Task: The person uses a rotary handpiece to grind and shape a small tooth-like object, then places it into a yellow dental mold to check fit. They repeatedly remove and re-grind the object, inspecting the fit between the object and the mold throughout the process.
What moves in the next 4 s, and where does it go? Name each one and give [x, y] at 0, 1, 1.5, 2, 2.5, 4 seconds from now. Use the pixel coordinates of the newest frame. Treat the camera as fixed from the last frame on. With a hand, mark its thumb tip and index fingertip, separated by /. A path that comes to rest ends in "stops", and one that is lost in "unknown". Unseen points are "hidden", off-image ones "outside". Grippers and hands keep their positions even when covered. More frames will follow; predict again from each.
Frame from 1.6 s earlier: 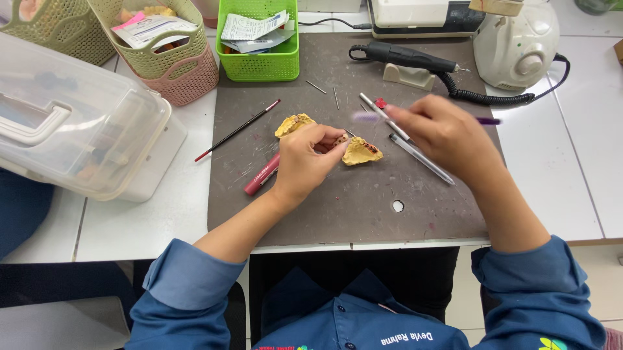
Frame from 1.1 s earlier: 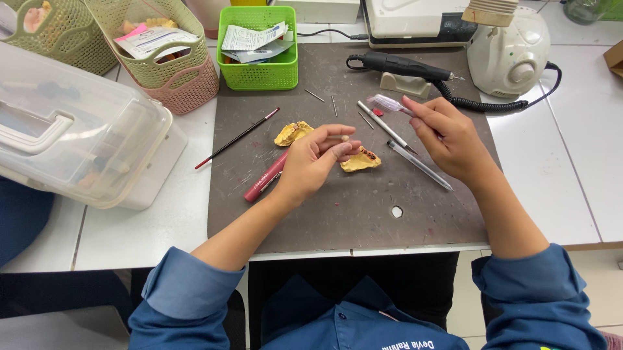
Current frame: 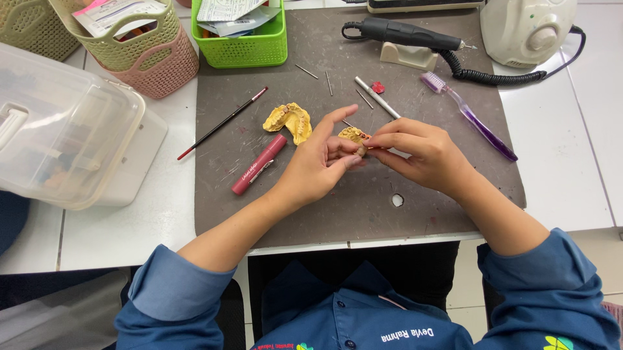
small tooth-like dental piece: [362, 149] [390, 120] [371, 133] [372, 130] [379, 109] [380, 171]
yellow upper dental mold with palate: [353, 138] [372, 140] [373, 141] [374, 140] [380, 138] [370, 139]
left hand: [354, 159]/[355, 110] [355, 159]/[363, 110] [363, 163]/[368, 131] [363, 162]/[368, 129] [366, 165]/[370, 130] [363, 161]/[361, 129]
right hand: [375, 155]/[369, 141] [394, 129]/[394, 115] [382, 140]/[377, 131] [379, 138]/[375, 127] [392, 119]/[391, 110] [388, 183]/[381, 168]

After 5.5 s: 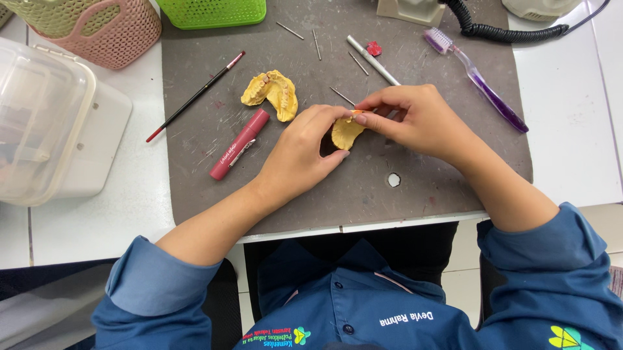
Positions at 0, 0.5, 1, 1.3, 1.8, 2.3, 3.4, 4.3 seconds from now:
small tooth-like dental piece: [354, 116] [359, 124] [358, 127] [361, 131] [361, 131] [352, 132] [370, 133] [370, 133]
yellow upper dental mold with palate: [347, 131] [351, 122] [348, 124] [351, 128] [352, 144] [350, 149] [364, 150] [364, 150]
left hand: [345, 154]/[348, 113] [351, 137]/[353, 112] [350, 145]/[348, 105] [354, 149]/[356, 110] [360, 141]/[365, 132] [355, 144]/[351, 130] [359, 154]/[391, 132] [453, 326]/[492, 297]
right hand: [362, 122]/[359, 110] [365, 132]/[359, 107] [366, 134]/[363, 114] [373, 140]/[368, 119] [375, 143]/[370, 120] [368, 143]/[367, 129] [407, 130]/[408, 122] [451, 263]/[416, 289]

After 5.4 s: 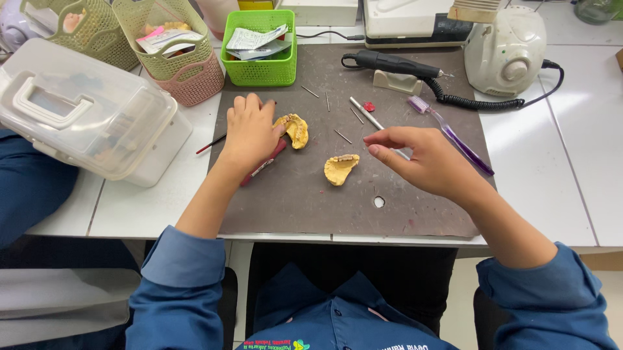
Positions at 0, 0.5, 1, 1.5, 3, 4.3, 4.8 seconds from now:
yellow upper dental mold with palate: [341, 169] [340, 168] [339, 176] [357, 152] [357, 133] stops
yellow U-shaped lower dental mold: [293, 129] [301, 128] [305, 128] [306, 119] [342, 146] [337, 139] [337, 132]
pink lip crayon: [265, 162] [265, 162] [265, 162] [282, 158] [263, 150] stops
left hand: [283, 130]/[274, 104] [299, 121]/[284, 115] [304, 123]/[291, 109] [316, 116]/[311, 110] [334, 112]/[330, 121] [342, 126]/[328, 106] [342, 135]/[327, 94]
right hand: [373, 152]/[369, 141] [351, 139]/[347, 127] [342, 160]/[345, 154] [360, 133]/[356, 139] [364, 112]/[354, 104] [362, 128]/[358, 105] [361, 132]/[364, 111]

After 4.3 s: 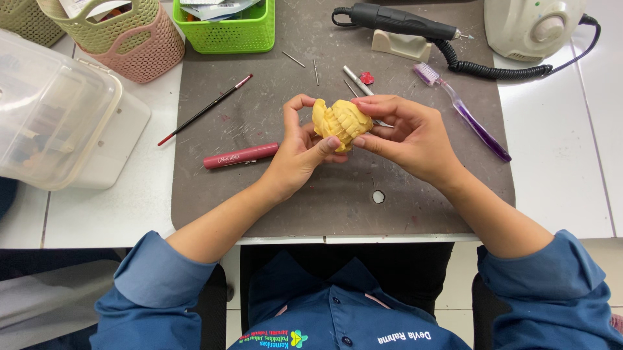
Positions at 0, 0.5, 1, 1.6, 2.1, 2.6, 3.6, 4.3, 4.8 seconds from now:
yellow upper dental mold with palate: [352, 120] [352, 124] [344, 120] [339, 127] [336, 126] [335, 124] [333, 129] [338, 128] [352, 123]
yellow U-shaped lower dental mold: [328, 124] [325, 119] [317, 115] [334, 150] [330, 150] [331, 148] [328, 149] [326, 137] [327, 128]
left hand: [337, 137]/[317, 103] [337, 151]/[315, 94] [328, 147]/[307, 93] [316, 121]/[337, 126] [307, 117]/[341, 134] [311, 120]/[336, 124] [313, 123]/[336, 118] [316, 124]/[323, 108] [332, 143]/[324, 102]
right hand: [362, 141]/[358, 110] [361, 148]/[366, 122] [350, 147]/[354, 116] [352, 141]/[339, 113] [347, 146]/[331, 113] [346, 146]/[333, 113] [344, 150]/[330, 122] [341, 160]/[343, 117] [359, 137]/[360, 108]

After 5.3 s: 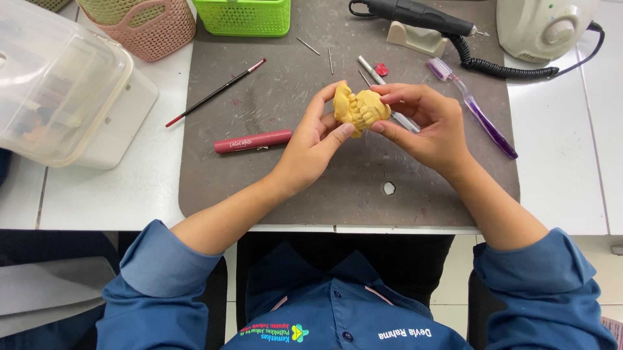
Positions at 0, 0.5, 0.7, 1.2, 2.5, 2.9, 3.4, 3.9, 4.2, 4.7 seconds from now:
left hand: [350, 126]/[345, 83] [352, 128]/[348, 81] [348, 127]/[344, 81] [348, 124]/[346, 88] [341, 118]/[346, 94] [345, 122]/[343, 88] [347, 126]/[344, 92] [345, 126]/[342, 85] [347, 127]/[343, 81] [333, 113]/[345, 96]
right hand: [377, 127]/[384, 99] [380, 125]/[387, 98] [378, 122]/[384, 96] [376, 121]/[383, 97] [376, 121]/[380, 97] [376, 122]/[381, 96] [376, 124]/[380, 95] [374, 123]/[378, 97] [376, 123]/[379, 95] [371, 115]/[372, 91]

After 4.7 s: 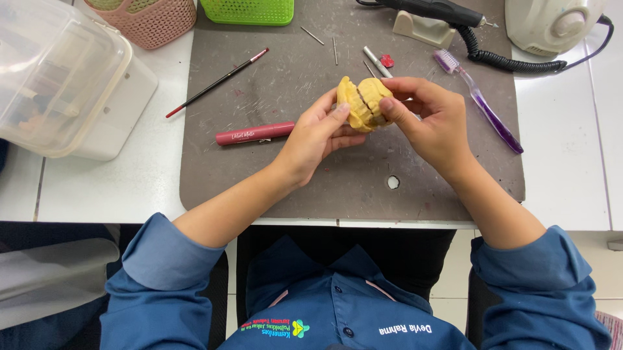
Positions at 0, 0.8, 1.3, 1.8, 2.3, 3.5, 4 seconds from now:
small tooth-like dental piece: hidden [373, 114] [371, 117] [390, 95] [416, 79] [377, 126] [381, 132]
yellow upper dental mold with palate: [377, 98] [370, 96] [369, 97] [380, 82] [398, 77] [367, 140] [366, 147]
yellow U-shaped lower dental mold: [351, 107] [359, 125] [357, 125] [352, 115] [332, 108] [297, 86] [297, 86]
left hand: [344, 103]/[355, 86] [337, 99]/[361, 92] [343, 99]/[360, 91] [340, 100]/[355, 92] [334, 109]/[331, 85] [379, 156]/[369, 120] [381, 164]/[366, 131]
right hand: [382, 105]/[384, 81] [380, 110]/[380, 82] [380, 115]/[378, 85] [396, 100]/[390, 67] [424, 83]/[399, 68] [384, 133]/[383, 120] [390, 140]/[387, 128]

